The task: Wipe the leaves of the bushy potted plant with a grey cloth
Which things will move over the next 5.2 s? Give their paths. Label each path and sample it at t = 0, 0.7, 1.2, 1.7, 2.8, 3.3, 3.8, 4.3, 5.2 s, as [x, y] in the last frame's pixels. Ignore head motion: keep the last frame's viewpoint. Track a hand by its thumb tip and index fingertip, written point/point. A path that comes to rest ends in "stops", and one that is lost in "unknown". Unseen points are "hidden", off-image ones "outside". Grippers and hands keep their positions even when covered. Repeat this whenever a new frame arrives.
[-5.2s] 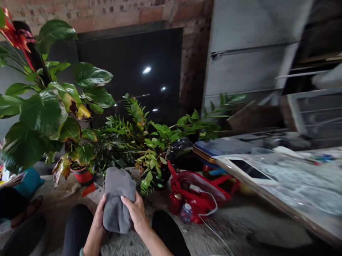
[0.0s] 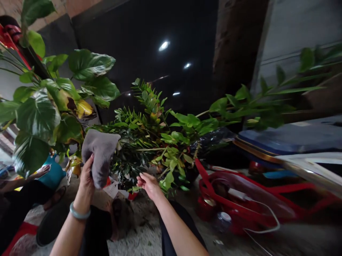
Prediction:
grey cloth: [100, 154] [115, 180] [105, 163] [92, 155] [114, 153] [117, 168] [124, 177] [122, 189] [113, 146]
left hand: [98, 158]/[97, 155] [111, 181]/[110, 180] [102, 164]/[102, 163] [90, 159]/[91, 158] [109, 153]/[110, 152] [112, 166]/[113, 164] [119, 170]/[119, 167] [115, 182]/[116, 177] [109, 150]/[109, 148]

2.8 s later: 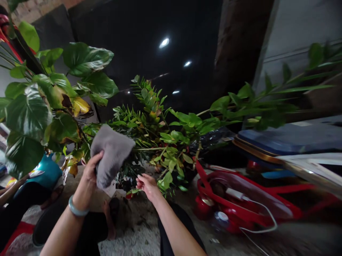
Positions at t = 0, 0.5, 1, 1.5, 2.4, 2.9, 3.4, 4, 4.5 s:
grey cloth: [111, 154] [114, 170] [121, 180] [118, 192] [110, 146] [107, 155] [105, 164] [107, 160] [99, 182]
left hand: [105, 155]/[106, 153] [108, 168]/[110, 166] [116, 172]/[116, 169] [112, 185]/[112, 179] [105, 151]/[106, 149] unknown

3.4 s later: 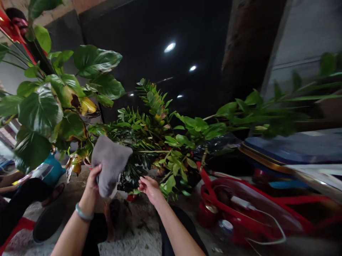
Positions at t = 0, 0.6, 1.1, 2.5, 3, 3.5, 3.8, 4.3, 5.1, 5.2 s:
grey cloth: [110, 163] [111, 159] [103, 181] [119, 150] [112, 164] [111, 171] [102, 159] [110, 142] [116, 195] [112, 197]
left hand: [103, 159]/[102, 157] [103, 165]/[103, 161] [95, 184]/[96, 180] [111, 154]/[110, 149] [105, 165]/[106, 162] [101, 174]/[102, 170] [99, 171]/[99, 168] [111, 145]/[111, 143] [102, 199]/[107, 195] [99, 200]/[103, 197]
right hand: [139, 178]/[143, 180] [139, 178]/[142, 181] [138, 179]/[142, 181] [139, 178]/[142, 181] [139, 179]/[143, 182] [139, 179]/[143, 182] [138, 179]/[142, 182] [137, 179]/[141, 181] [139, 174]/[140, 177] [138, 175]/[138, 173]

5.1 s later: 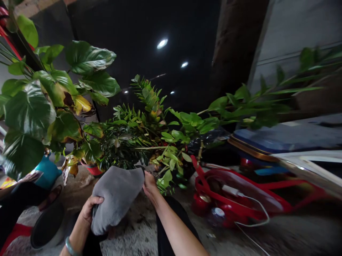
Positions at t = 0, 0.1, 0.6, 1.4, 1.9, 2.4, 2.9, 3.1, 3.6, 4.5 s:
grey cloth: [116, 195] [111, 197] [101, 210] [94, 160] [98, 175] [125, 181] [110, 197] [124, 202] [132, 195] [123, 178]
left hand: [102, 200]/[106, 195] [98, 201]/[103, 197] [94, 209]/[97, 209] [85, 161]/[85, 157] [92, 176]/[91, 176] [117, 183]/[119, 181] [107, 199]/[107, 194] [120, 204]/[115, 192] [131, 196]/[126, 186] [121, 174]/[120, 170]
right hand: [138, 172]/[139, 174] [136, 172]/[137, 171] [136, 171]/[134, 167] [134, 172]/[137, 171] [135, 172]/[136, 175] [137, 174]/[139, 177] [138, 171]/[137, 172] [137, 168]/[136, 168] [133, 170]/[134, 172] [134, 173]/[136, 178]

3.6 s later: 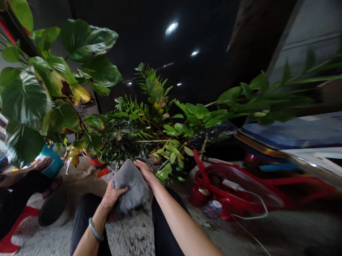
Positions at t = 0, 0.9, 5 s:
grey cloth: [130, 186] [121, 169] [106, 148]
left hand: [128, 187]/[125, 177] [119, 165]/[119, 162] [103, 153]/[101, 150]
right hand: [132, 162]/[133, 164] [133, 165]/[135, 170] [135, 167]/[136, 172]

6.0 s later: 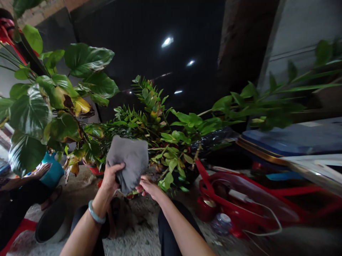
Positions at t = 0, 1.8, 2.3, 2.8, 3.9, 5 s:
grey cloth: [129, 162] [103, 163] [109, 176] [119, 181] hidden [103, 175]
left hand: [124, 164]/[118, 156] [101, 167]/[98, 163] [105, 175]/[104, 172] [114, 182]/[114, 178] unknown

